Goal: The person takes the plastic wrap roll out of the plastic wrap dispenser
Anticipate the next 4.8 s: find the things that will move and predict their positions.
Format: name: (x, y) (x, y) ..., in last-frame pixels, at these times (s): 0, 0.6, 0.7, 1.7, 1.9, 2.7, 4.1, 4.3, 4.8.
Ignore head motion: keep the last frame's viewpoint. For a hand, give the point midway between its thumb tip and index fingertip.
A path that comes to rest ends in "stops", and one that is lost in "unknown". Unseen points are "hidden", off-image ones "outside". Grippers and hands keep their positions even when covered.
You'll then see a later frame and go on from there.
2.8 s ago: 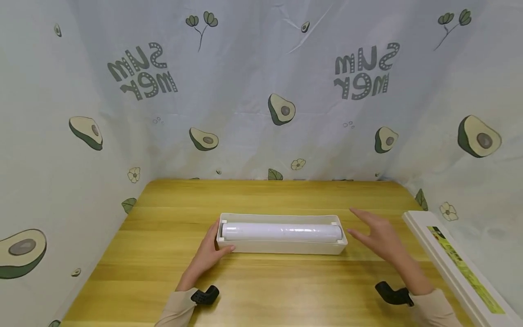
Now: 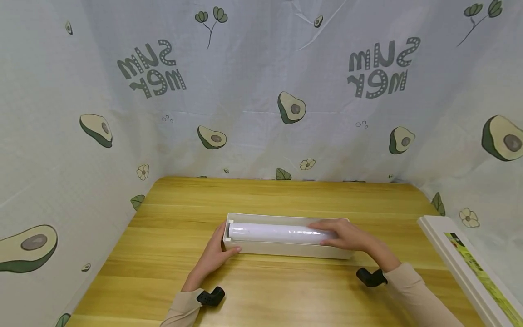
plastic wrap roll: (287, 233) (287, 232) (287, 232) (293, 217) (295, 216) (307, 218) (332, 222) (334, 223) (339, 225)
right hand: (323, 237) (324, 235) (324, 234) (335, 226) (336, 225) (348, 229) (376, 240) (379, 242) (381, 242)

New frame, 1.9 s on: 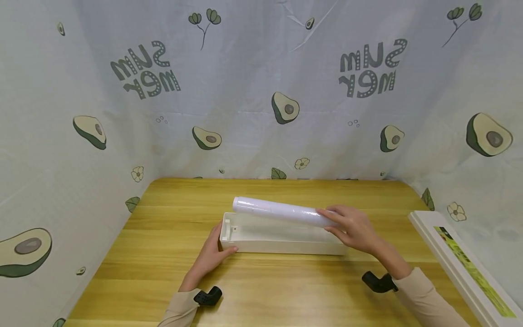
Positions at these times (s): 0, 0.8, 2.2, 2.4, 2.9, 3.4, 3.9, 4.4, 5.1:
plastic wrap roll: (290, 213) (302, 215) (326, 219) (328, 219) (333, 221) (343, 222) (350, 225) (359, 225) (365, 228)
right hand: (331, 221) (341, 225) (369, 235) (372, 236) (373, 237) (388, 241) (396, 247) (404, 249) (410, 254)

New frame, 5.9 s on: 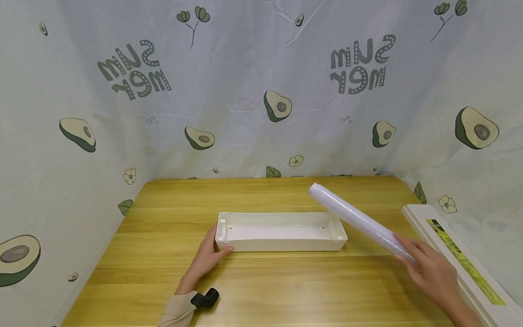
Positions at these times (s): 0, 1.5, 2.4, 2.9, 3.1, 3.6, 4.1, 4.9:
plastic wrap roll: (364, 223) (377, 227) (383, 231) (386, 234) (388, 235) (395, 239) (398, 241) (404, 241)
right hand: (408, 248) (422, 253) (424, 253) (428, 256) (430, 256) (439, 265) (444, 268) (452, 269)

